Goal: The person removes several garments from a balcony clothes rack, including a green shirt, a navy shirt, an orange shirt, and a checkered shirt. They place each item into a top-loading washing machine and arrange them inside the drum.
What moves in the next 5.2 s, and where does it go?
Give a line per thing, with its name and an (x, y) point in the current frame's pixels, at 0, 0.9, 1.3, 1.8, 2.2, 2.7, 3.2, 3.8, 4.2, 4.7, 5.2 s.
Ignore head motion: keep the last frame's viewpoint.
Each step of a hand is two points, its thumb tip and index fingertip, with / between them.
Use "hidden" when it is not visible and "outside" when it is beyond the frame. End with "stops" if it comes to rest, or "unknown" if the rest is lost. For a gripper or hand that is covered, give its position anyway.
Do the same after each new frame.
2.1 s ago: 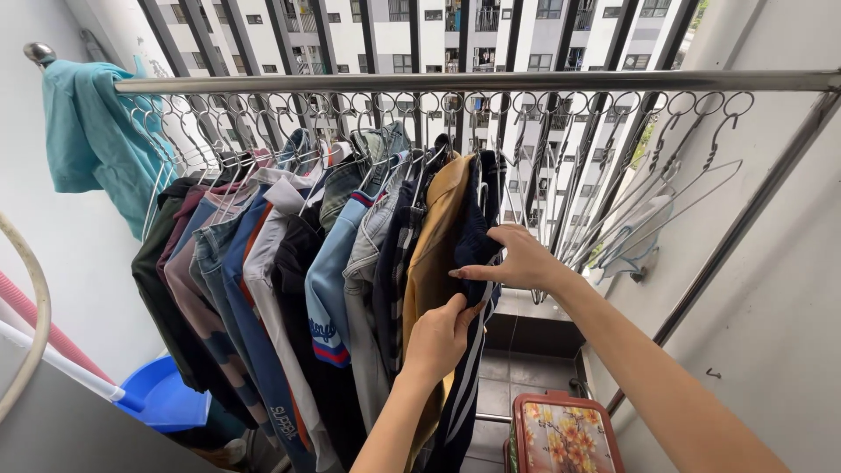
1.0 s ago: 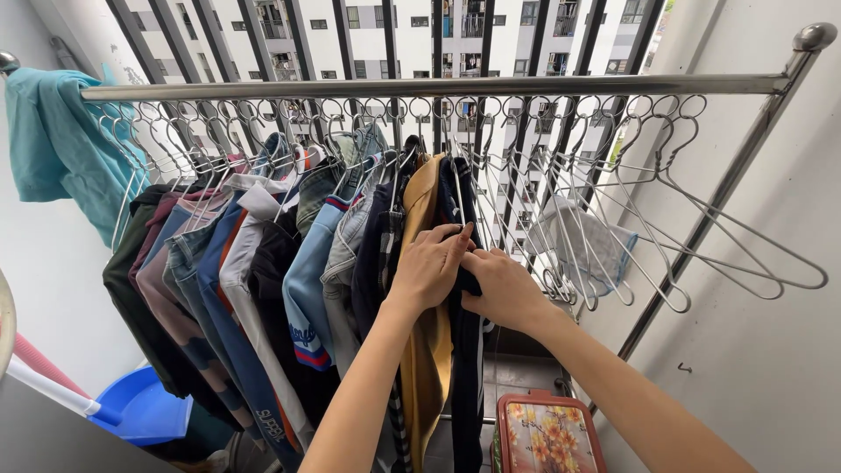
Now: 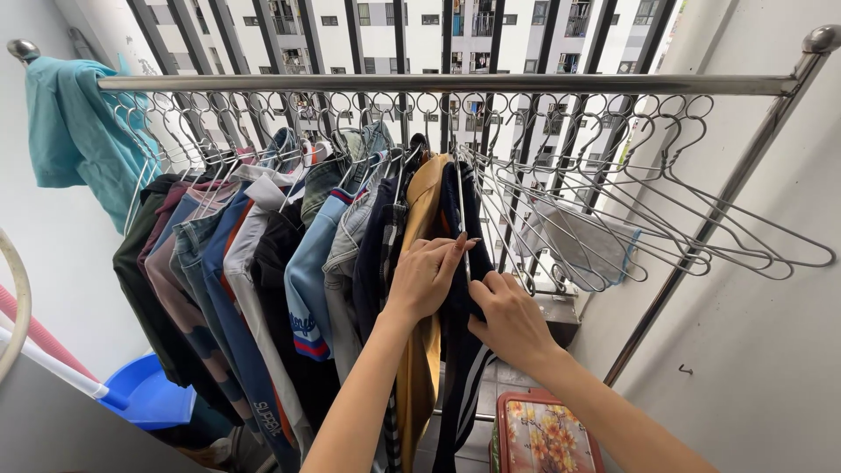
navy garment with white stripes: (465, 322) (465, 323) (466, 330) (462, 330) (464, 352) (479, 369) (473, 380) (471, 384) (470, 376) (424, 354) (417, 356)
silver wire hanger: (463, 215) (435, 214) (422, 205) (412, 196) (409, 199) (425, 210) (430, 227) (436, 232) stops
left hand: (462, 241)/(473, 247) (398, 240)/(423, 222) (374, 219)/(415, 230) (363, 195)/(406, 198) (360, 199)/(407, 212) (384, 253)/(410, 238) (406, 283)/(407, 266) (481, 305)/(461, 278) (449, 275)/(445, 273) (380, 243)/(379, 249) (335, 262)/(335, 280)
right hand: (473, 317)/(478, 301) (472, 323)/(477, 312) (468, 304)/(473, 298) (463, 290)/(467, 282) (470, 304)/(472, 292) (467, 308)/(484, 287) (461, 287)/(479, 290) (457, 278)/(470, 271) (467, 326)/(482, 266) (488, 362)/(482, 344) (514, 318)/(508, 329)

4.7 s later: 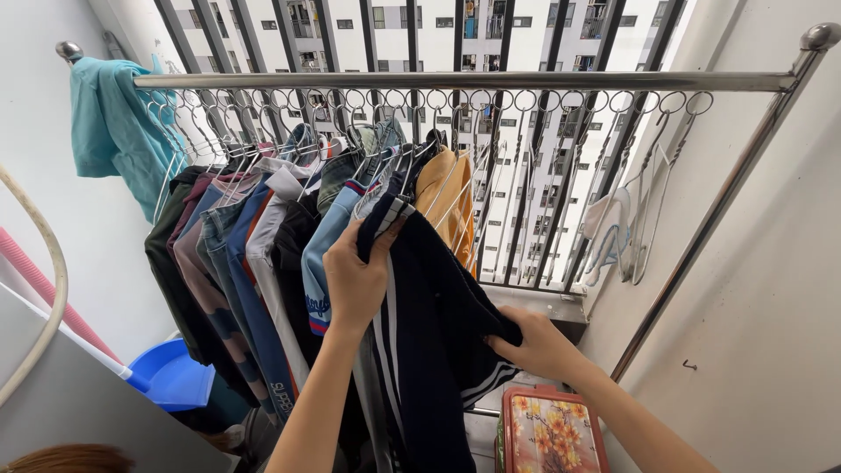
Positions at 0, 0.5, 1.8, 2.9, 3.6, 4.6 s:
navy garment with white stripes: (431, 328) (424, 330) (462, 334) (441, 309) (478, 324) (451, 311)
left hand: (393, 222)/(391, 228) (351, 240)/(351, 257) (478, 309)/(432, 259) (379, 234)/(389, 238) (447, 345)/(388, 235) (448, 272)/(420, 229)
right hand: (491, 341)/(487, 325) (516, 299)/(510, 310) (492, 231)/(481, 247) (441, 338)/(451, 338) (496, 312)/(495, 304) (460, 339)/(489, 250)

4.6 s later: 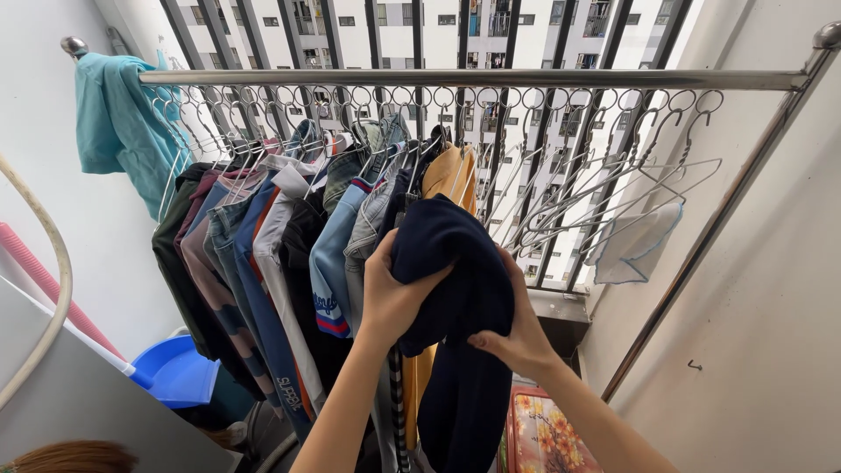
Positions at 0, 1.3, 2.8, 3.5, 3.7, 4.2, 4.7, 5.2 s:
navy garment with white stripes: (460, 309) (441, 274) (449, 308) (381, 287) (373, 295) (391, 312) (410, 333) (391, 383)
left hand: (457, 270)/(429, 227) (319, 263)/(297, 260) (440, 278)/(396, 252) (331, 254)/(306, 238) (286, 254)/(258, 243) (305, 292)/(254, 276) (338, 319)/(283, 304) (348, 383)/(276, 368)
right hand: (469, 337)/(498, 248) (560, 261)/(540, 264) (461, 282)/(469, 228) (433, 367)/(440, 360) (460, 350)/(461, 346) (506, 275)/(500, 269) (495, 278)/(486, 258) (444, 328)/(443, 258)

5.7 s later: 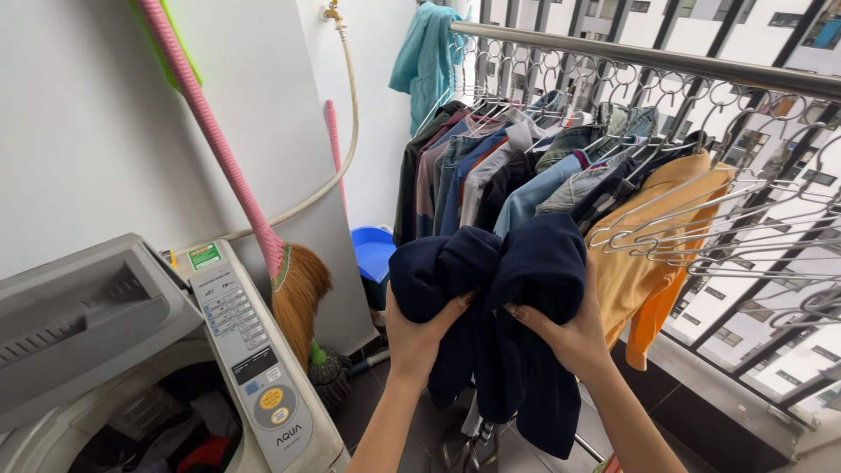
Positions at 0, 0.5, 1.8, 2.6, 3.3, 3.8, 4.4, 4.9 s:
navy garment with white stripes: (493, 309) (445, 309) (74, 374) (49, 443) (175, 450) (161, 435) (201, 450) (193, 419)
left hand: (475, 298)/(429, 268) (419, 302)/(375, 279) (19, 405)/outside outside outside (86, 466)/(70, 472) outside outside/(101, 462)
right hand: (514, 315)/(570, 240) (466, 299)/(496, 253) (141, 331)/(156, 301) (135, 405)/(143, 362) (212, 397)/(252, 399) (208, 380)/(223, 372) (245, 398)/(261, 418) (259, 403)/(267, 371)

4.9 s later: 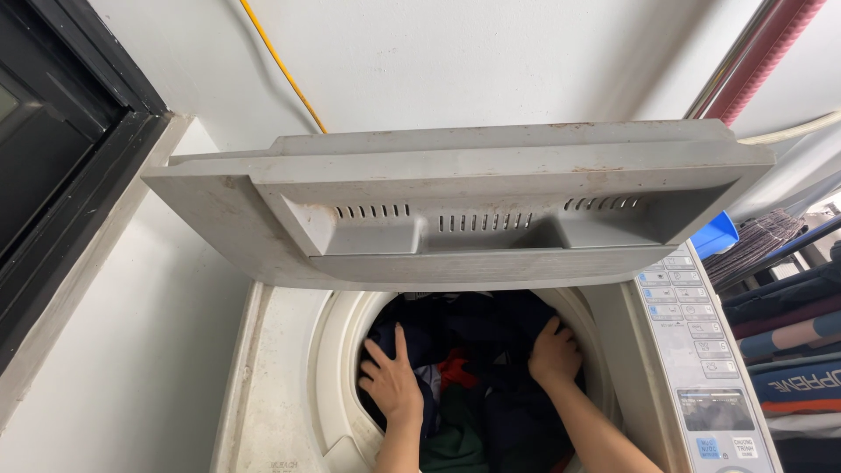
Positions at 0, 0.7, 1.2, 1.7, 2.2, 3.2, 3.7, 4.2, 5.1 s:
navy garment with white stripes: (473, 331) (471, 337) (458, 327) (468, 335) (475, 337) (470, 340) (470, 338) (479, 344) (472, 353)
left hand: (389, 378)/(396, 326) (421, 435)/(420, 387) (388, 359)/(389, 336) (389, 402)/(385, 384) (399, 425)/(395, 395) (408, 434)/(407, 404) (411, 428)/(411, 397) (431, 453)/(409, 399) (423, 460)/(406, 395)
right hand: (534, 353)/(554, 323) (555, 420)/(532, 363) (442, 373)/(464, 333) (393, 440)/(383, 385) (400, 435)/(386, 390) (459, 383)/(477, 347) (458, 381)/(494, 349) (476, 425)/(508, 372) outside

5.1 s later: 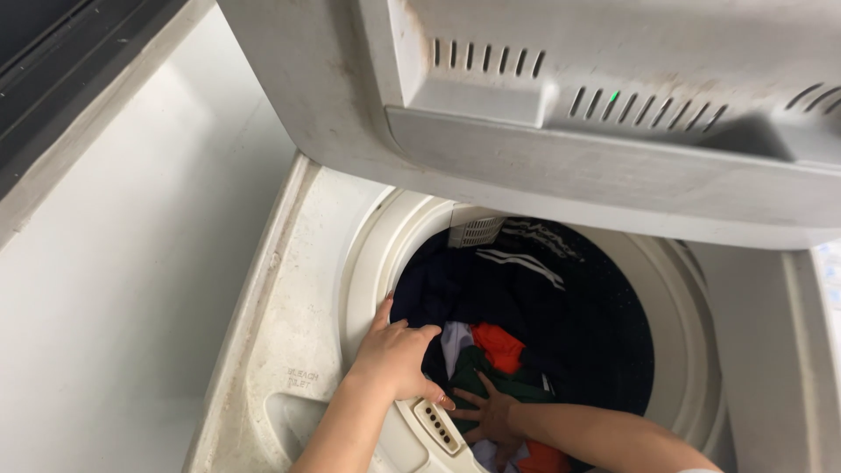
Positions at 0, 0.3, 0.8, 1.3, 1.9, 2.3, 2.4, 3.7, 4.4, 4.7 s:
left hand: (449, 406)/(438, 332) (447, 408)/(433, 338) (448, 408)/(430, 332) (434, 409)/(423, 339) (441, 408)/(426, 338) (440, 411)/(425, 340) (440, 413)/(425, 342) (463, 345)/(459, 295) (511, 292)/(504, 249) (555, 302)/(562, 263)
right hand: (501, 470)/(454, 445) (490, 458)/(453, 437) (455, 434)/(444, 402) (475, 435)/(433, 409) (488, 409)/(484, 376) (542, 447)/(493, 404) (539, 442)/(492, 404) (558, 315)/(550, 291) (713, 353)/(681, 330) (819, 409)/(768, 375)

